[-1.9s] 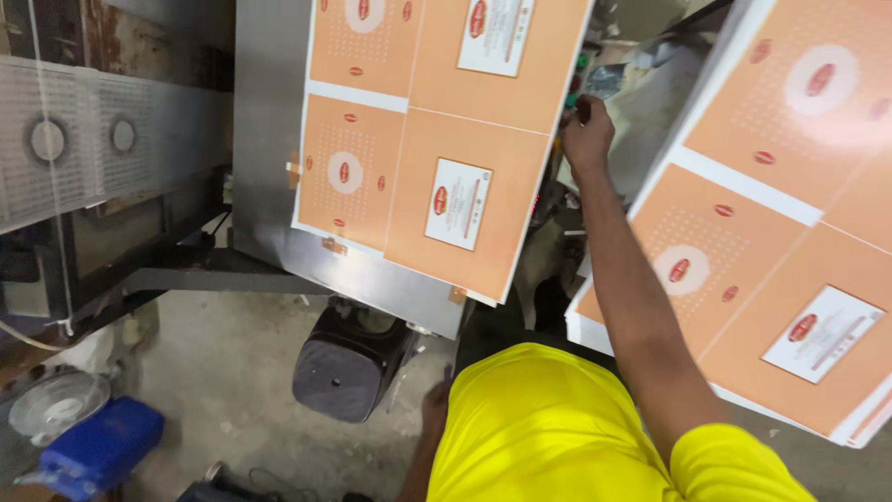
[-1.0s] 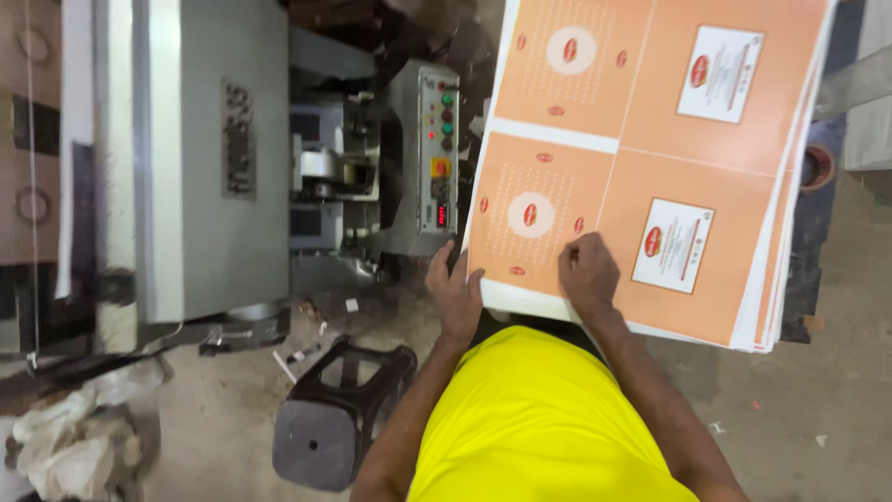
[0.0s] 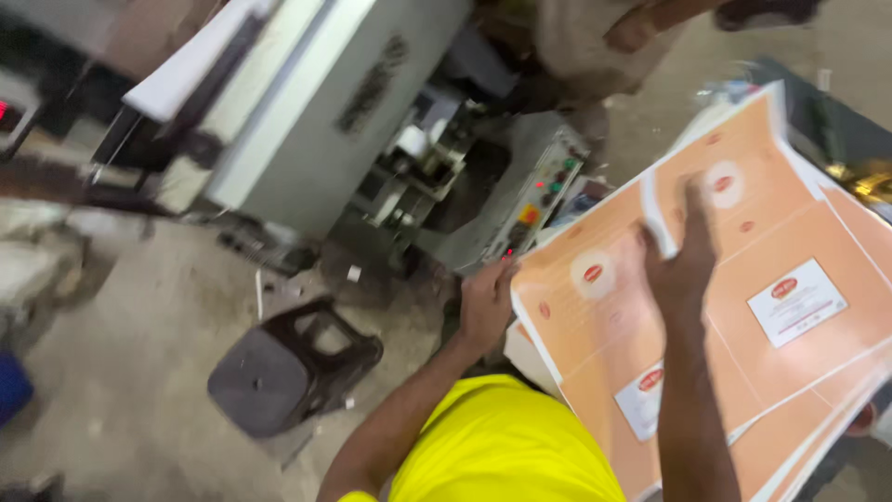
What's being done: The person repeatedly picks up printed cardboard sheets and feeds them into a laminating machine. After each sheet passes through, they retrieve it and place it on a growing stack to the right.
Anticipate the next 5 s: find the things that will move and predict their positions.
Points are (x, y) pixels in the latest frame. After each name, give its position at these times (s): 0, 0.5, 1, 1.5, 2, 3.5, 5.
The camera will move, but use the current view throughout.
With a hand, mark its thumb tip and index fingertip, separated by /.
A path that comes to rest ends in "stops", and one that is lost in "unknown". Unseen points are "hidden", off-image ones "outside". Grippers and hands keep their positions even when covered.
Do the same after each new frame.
orange printed cardboard sheet: (704, 286) (522, 129) (408, 118) (334, 101) hidden hidden hidden
orange printed cardboard sheet: hidden (664, 265) (664, 265) (664, 265) (735, 320) (448, 130) hidden
orange printed cardboard sheet: hidden hidden hidden hidden hidden (568, 215) (735, 310)
left hand: (513, 269)/(513, 260) (365, 165)/(364, 166) (316, 186)/(308, 185) (254, 160)/(250, 148) (540, 344)/(528, 300) (341, 191)/(336, 188) (543, 339)/(544, 328)
right hand: (637, 230)/(686, 192) (471, 54)/(492, 10) (369, 90)/(369, 52) (589, 222)/(589, 222) (652, 308)/(653, 311) (388, 88)/(398, 55) (623, 289)/(623, 287)

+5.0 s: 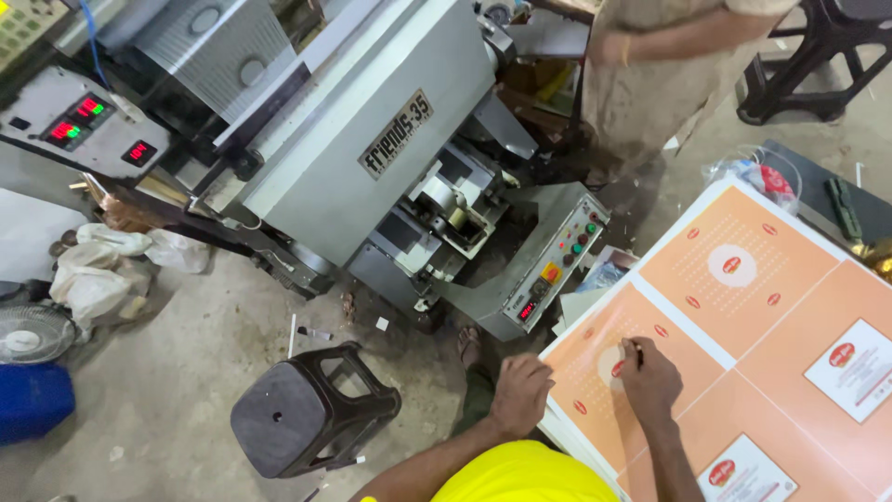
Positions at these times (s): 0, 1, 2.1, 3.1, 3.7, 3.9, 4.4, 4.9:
orange printed cardboard sheet: (733, 368) (511, 179) hidden hidden (393, 124) (393, 124) hidden hidden
orange printed cardboard sheet: hidden (626, 238) (626, 238) (697, 324) (449, 129) (399, 129) (276, 73) (276, 73)
left hand: (549, 386)/(551, 375) (390, 219)/(391, 220) (381, 232)/(380, 226) (550, 336)/(557, 324) (392, 213)/(390, 214) (382, 231)/(380, 228) (334, 224)/(330, 223) (481, 293)/(478, 272)
right hand: (630, 346)/(630, 345) (467, 137)/(479, 107) (637, 381)/(634, 376) (669, 278)/(693, 256) (485, 136)/(498, 107) (447, 158)/(460, 136) (485, 173)/(484, 149) (620, 382)/(619, 376)

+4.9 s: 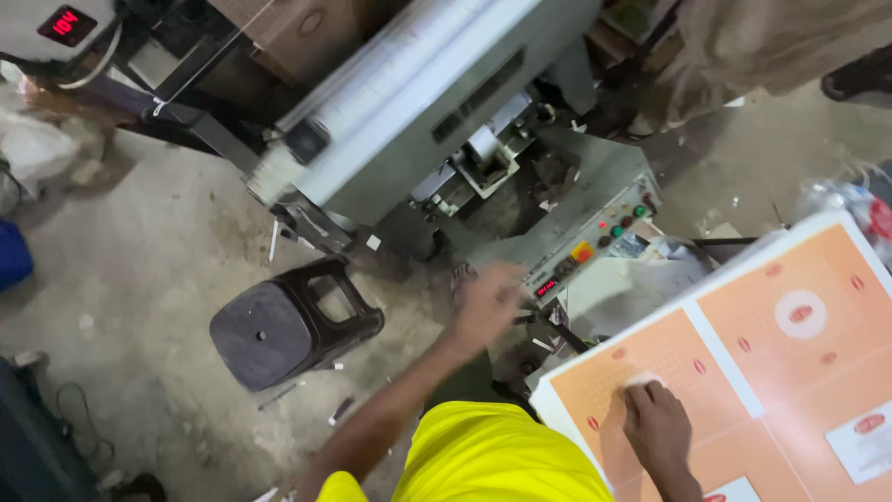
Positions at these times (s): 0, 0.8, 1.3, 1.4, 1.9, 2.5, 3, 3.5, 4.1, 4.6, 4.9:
orange printed cardboard sheet: (760, 416) (790, 455) (685, 222) (629, 160) (450, 79) outside outside outside outside hidden hidden
orange printed cardboard sheet: hidden hidden hidden (726, 338) (726, 338) (726, 338) (766, 433) (776, 442) (678, 227) (516, 146) (489, 125)
left hand: (521, 295)/(521, 270) (583, 395)/(595, 386) (465, 165)/(464, 157) (436, 144)/(434, 140) (378, 169)/(374, 165) (329, 113)/(326, 100) (562, 394)/(560, 349) (573, 399)/(582, 391) (454, 162)/(447, 157) (384, 172)/(379, 166) (348, 156)/(345, 153)
right hand: (634, 395)/(635, 388) (691, 346)/(720, 336) (722, 94)/(782, 37) (647, 62)/(689, 6) (473, 92)/(485, 55) (648, 298)/(651, 298) (660, 374)/(660, 376) (678, 372)/(688, 368) (685, 76)/(748, 27) (480, 102)/(496, 70) (502, 128)/(511, 85)

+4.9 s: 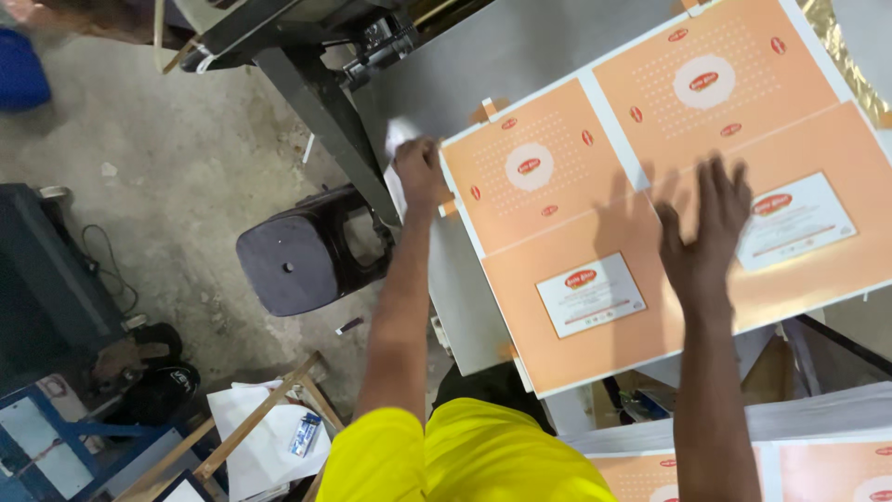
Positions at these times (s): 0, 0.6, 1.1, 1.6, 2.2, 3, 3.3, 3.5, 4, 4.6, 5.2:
orange printed cardboard sheet: (767, 477) (767, 477) outside outside (733, 261) (631, 135) (631, 135) (631, 135) (631, 135) (631, 135) hidden
orange printed cardboard sheet: hidden hidden hidden hidden outside outside outside outside outside outside (660, 209)
left hand: (437, 136)/(434, 129) (606, 410)/(617, 376) (591, 468)/(605, 458) outside (510, 178)/(505, 176) (425, 152)/(424, 140) (586, 398)/(596, 388) (592, 462)/(604, 421) (594, 479)/(600, 474) (634, 337)/(635, 318) (472, 170)/(465, 158)
right hand: (661, 201)/(707, 156) (668, 480)/(670, 475) (695, 466)/(697, 463) (888, 499)/outside (713, 149)/(778, 93) (733, 393)/(742, 392) (668, 488)/(670, 485) (691, 467)/(690, 466) (704, 478)/(709, 475) outside (625, 119)/(661, 71)

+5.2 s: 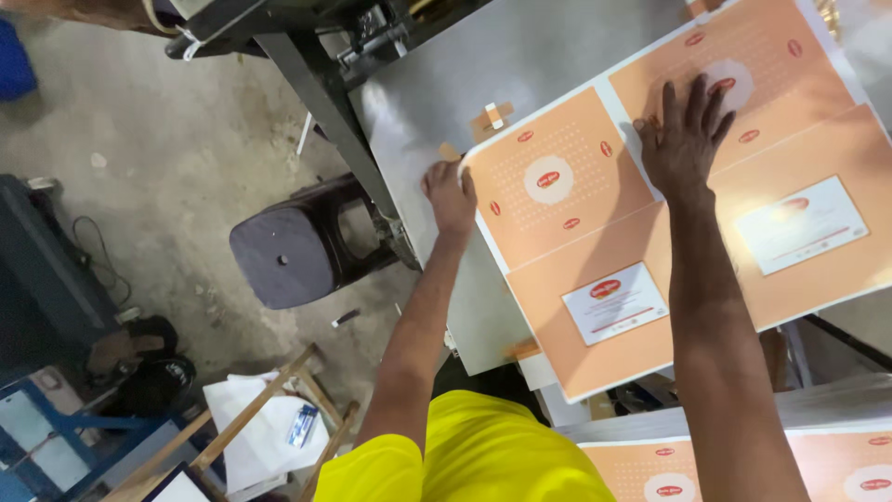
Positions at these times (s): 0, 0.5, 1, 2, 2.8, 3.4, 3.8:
orange printed cardboard sheet: (662, 204) (634, 139) (634, 139) (634, 139) hidden hidden hidden
orange printed cardboard sheet: (767, 471) (767, 471) outside outside (662, 204) (672, 125) (672, 125)
orange printed cardboard sheet: hidden hidden hidden hidden (760, 480) (760, 480) (752, 501)
left hand: (469, 162)/(463, 149) (409, 99)/(406, 88) (601, 459)/(618, 424) outside (467, 159)/(461, 148) (484, 203)/(485, 192) (603, 461)/(623, 426)
right hand: (628, 110)/(667, 60) (758, 370)/(777, 367) (667, 493)/(669, 492) outside (645, 112)/(694, 66) (716, 477)/(716, 471) (688, 463)/(688, 459)

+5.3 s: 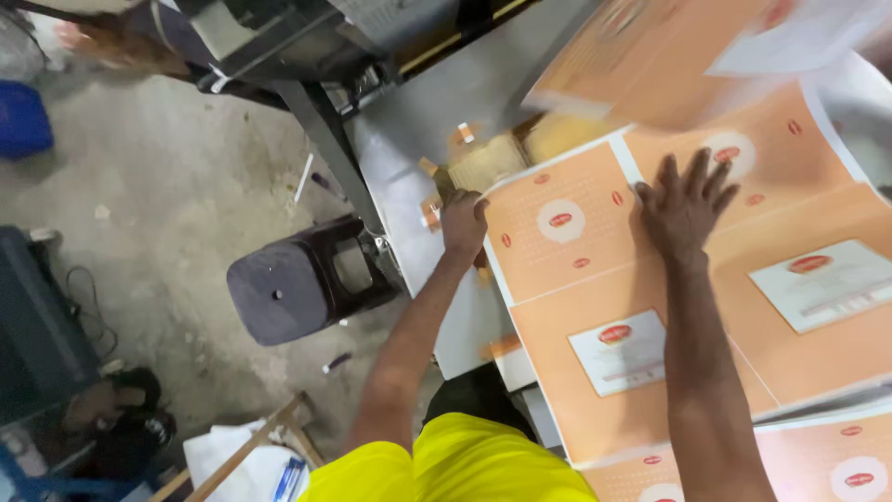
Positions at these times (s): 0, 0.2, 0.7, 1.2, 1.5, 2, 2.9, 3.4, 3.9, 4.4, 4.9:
orange printed cardboard sheet: (676, 258) (624, 203) (610, 145) (610, 145) (610, 145) (610, 145) hidden hidden hidden hidden hidden
orange printed cardboard sheet: (780, 467) (780, 467) (780, 467) (780, 467) outside outside (615, 207) (537, 114) stops
orange printed cardboard sheet: hidden hidden hidden hidden hidden hidden (752, 486) (752, 486) (752, 486) (729, 472) (763, 465)
left hand: (489, 196)/(486, 191) (462, 193)/(455, 183) (408, 133)/(401, 121) (598, 451)/(613, 410) (581, 475)/(602, 459) outside (458, 196)/(452, 189) (404, 130)/(400, 118) (589, 439)/(599, 392) (584, 488)/(591, 481) (639, 459)/(652, 451)
right hand: (636, 176)/(674, 139) (603, 148)/(627, 106) (721, 321)/(745, 310) (669, 475)/(671, 469) (684, 480)/(685, 477) (746, 492)/(761, 490) (578, 129)/(611, 84) (678, 301)/(696, 287) (652, 472)/(659, 465) (683, 479)/(687, 472) outside

